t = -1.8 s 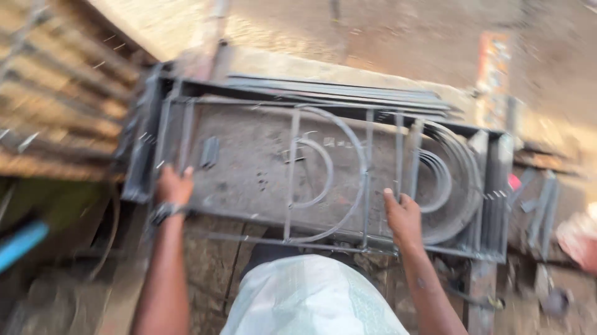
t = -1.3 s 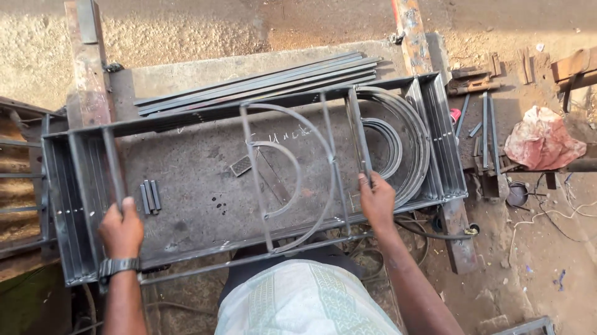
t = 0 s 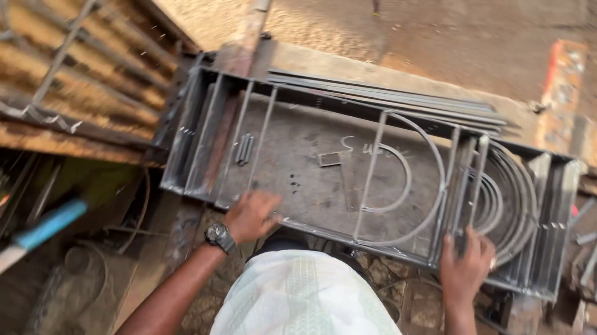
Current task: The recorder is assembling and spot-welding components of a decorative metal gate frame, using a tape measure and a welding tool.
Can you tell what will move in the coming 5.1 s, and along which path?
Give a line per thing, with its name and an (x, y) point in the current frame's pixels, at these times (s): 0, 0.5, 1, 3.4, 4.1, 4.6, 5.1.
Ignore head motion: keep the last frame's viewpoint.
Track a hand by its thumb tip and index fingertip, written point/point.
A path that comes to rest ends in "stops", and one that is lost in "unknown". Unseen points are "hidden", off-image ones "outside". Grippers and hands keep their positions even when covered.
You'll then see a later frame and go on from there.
metal gate frame with semicircle design: (359, 174) (355, 175) (334, 166) (353, 174) stops
green and white tape measure: hidden hidden hidden (530, 254) (469, 282) (498, 252) (471, 264)
left hand: (278, 213)/(274, 193) (261, 216)/(270, 213) (245, 211)/(258, 203) (270, 315)/(247, 290) (402, 284)/(407, 251) (327, 113)/(324, 92) (308, 90)/(306, 78)
right hand: (446, 239)/(465, 231) (384, 256)/(390, 245) (392, 252)/(390, 248) (596, 272)/outside (544, 317)/(549, 304) (542, 248)/(551, 250) (550, 290)/(555, 288)

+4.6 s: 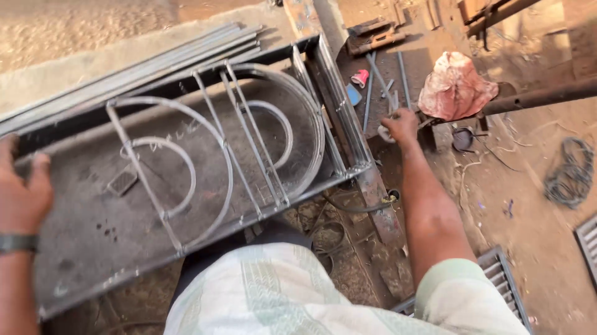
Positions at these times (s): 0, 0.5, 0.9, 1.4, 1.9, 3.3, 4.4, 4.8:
green and white tape measure: (386, 132) (375, 156) (367, 173) (357, 194) (357, 194) (341, 182) outside outside
left hand: (51, 158)/(20, 143) (83, 124)/(75, 112) (93, 113)/(84, 106) unknown
right hand: (383, 119)/(392, 115) (402, 151)/(406, 147) (402, 224)/(411, 222) outside outside outside (456, 302)/(452, 289) (396, 142)/(395, 134)

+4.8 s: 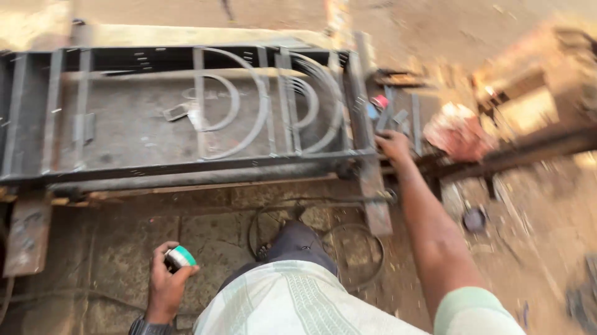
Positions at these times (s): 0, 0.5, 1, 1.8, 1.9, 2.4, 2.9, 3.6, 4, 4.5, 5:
green and white tape measure: (179, 259) (174, 230) (302, 134) (288, 202) (285, 196) (293, 179) (306, 194) (289, 163) (294, 191) outside (307, 194)
long thin metal bar with red mark: hidden hidden hidden (213, 68) (211, 66) (152, 61) (168, 104) (177, 106) (167, 99) (169, 98) (174, 99)
left hand: (194, 266)/(178, 245) (182, 225)/(166, 212) (284, 122)/(276, 88) (212, 78)/(213, 71) (211, 67)/(210, 64) (173, 63)/(172, 60) (168, 106)/(165, 104) (160, 116)/(152, 99) (195, 109)/(188, 91) (200, 99)/(197, 98) (205, 99)/(200, 102)
right hand: (374, 136)/(375, 134) (382, 133)/(381, 129) (319, 128)/(308, 128) (295, 188)/(286, 187) (295, 185)/(284, 179) (301, 165)/(291, 164) (301, 177)/(301, 178) (275, 158)/(285, 146) (286, 189)/(294, 172) outside/(335, 315) (293, 189)/(301, 182)

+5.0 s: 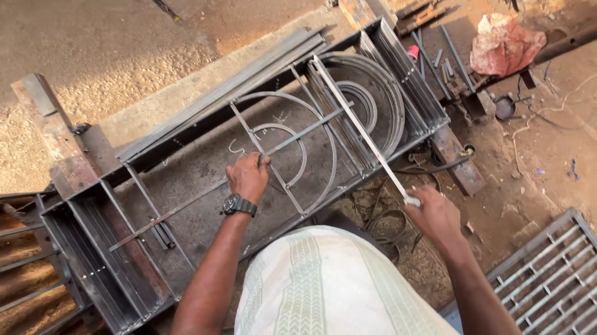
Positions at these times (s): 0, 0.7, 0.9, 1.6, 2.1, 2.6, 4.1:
green and white tape measure: (413, 201) (406, 197) (406, 195) (405, 196) (441, 254) (439, 249) (228, 326)
left hand: (267, 159)/(261, 161) (269, 159)/(262, 157) (269, 158)/(261, 158) (270, 159)/(261, 156) (269, 158)/(261, 155) (269, 157)/(260, 155) (149, 221)/(140, 215)
right hand: (409, 207)/(407, 195) (400, 205)/(402, 192) (399, 204)/(403, 192) (398, 204)/(402, 192) (436, 257)/(436, 245) (433, 254)/(435, 242) (216, 329)/(223, 310)

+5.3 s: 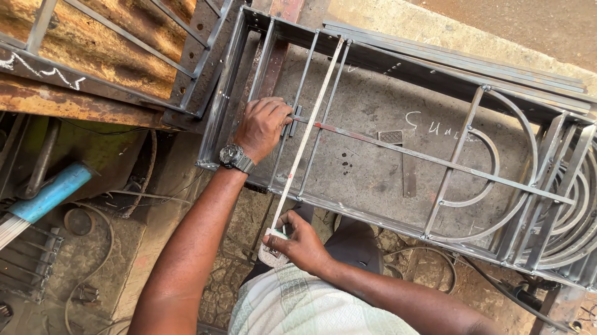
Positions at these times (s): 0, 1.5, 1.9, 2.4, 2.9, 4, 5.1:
green and white tape measure: (274, 248) (449, 266) (519, 323) (530, 315) (529, 318) (420, 173) hidden
long thin metal bar with red mark: (420, 155) (404, 150) (413, 159) (413, 158) (412, 159) (434, 164) (412, 153)
left hand: (289, 121)/(290, 111) (298, 127)/(305, 113) (411, 176)/(422, 152) (414, 163)/(413, 152) (414, 166)/(413, 155) (437, 179)/(421, 170) (433, 155)/(413, 151)
right hand: (265, 239)/(276, 231) (438, 260)/(444, 248) (510, 320)/(517, 311) (522, 315)/(525, 306) (520, 319)/(524, 307) (509, 197)/(517, 177) (478, 168)/(479, 165)

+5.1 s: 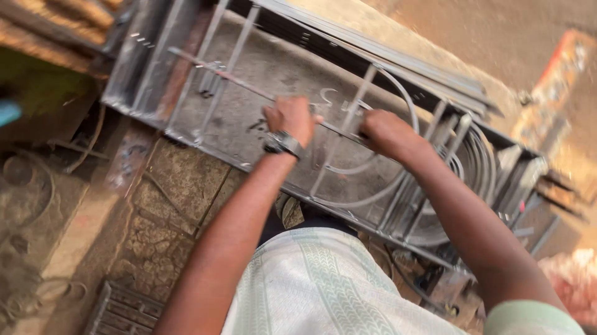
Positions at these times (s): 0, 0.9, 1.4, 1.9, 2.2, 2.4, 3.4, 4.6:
green and white tape measure: hidden hidden hidden (306, 149) (299, 142) (298, 141) (297, 139) (298, 136)
long thin metal bar with red mark: (303, 114) (297, 138) (308, 138) (300, 117) (283, 104) (285, 105) (290, 103) (298, 104)
small white chalk piece: hidden hidden hidden (365, 123) (380, 145) (380, 141) (380, 151) (428, 165)
left hand: (321, 117)/(305, 112) (316, 141)/(305, 151) (318, 137)/(309, 144) (321, 124)/(308, 133) (316, 116)/(298, 130) (315, 115)/(298, 131) (315, 112)/(302, 124) (315, 110)/(301, 114)
right hand: (363, 137)/(364, 135) (242, 103)/(242, 99) (237, 110)/(239, 112) (373, 130)/(373, 121) (391, 149)/(389, 143) (388, 148)/(386, 142) (384, 164)/(387, 157) (431, 175)/(431, 171)

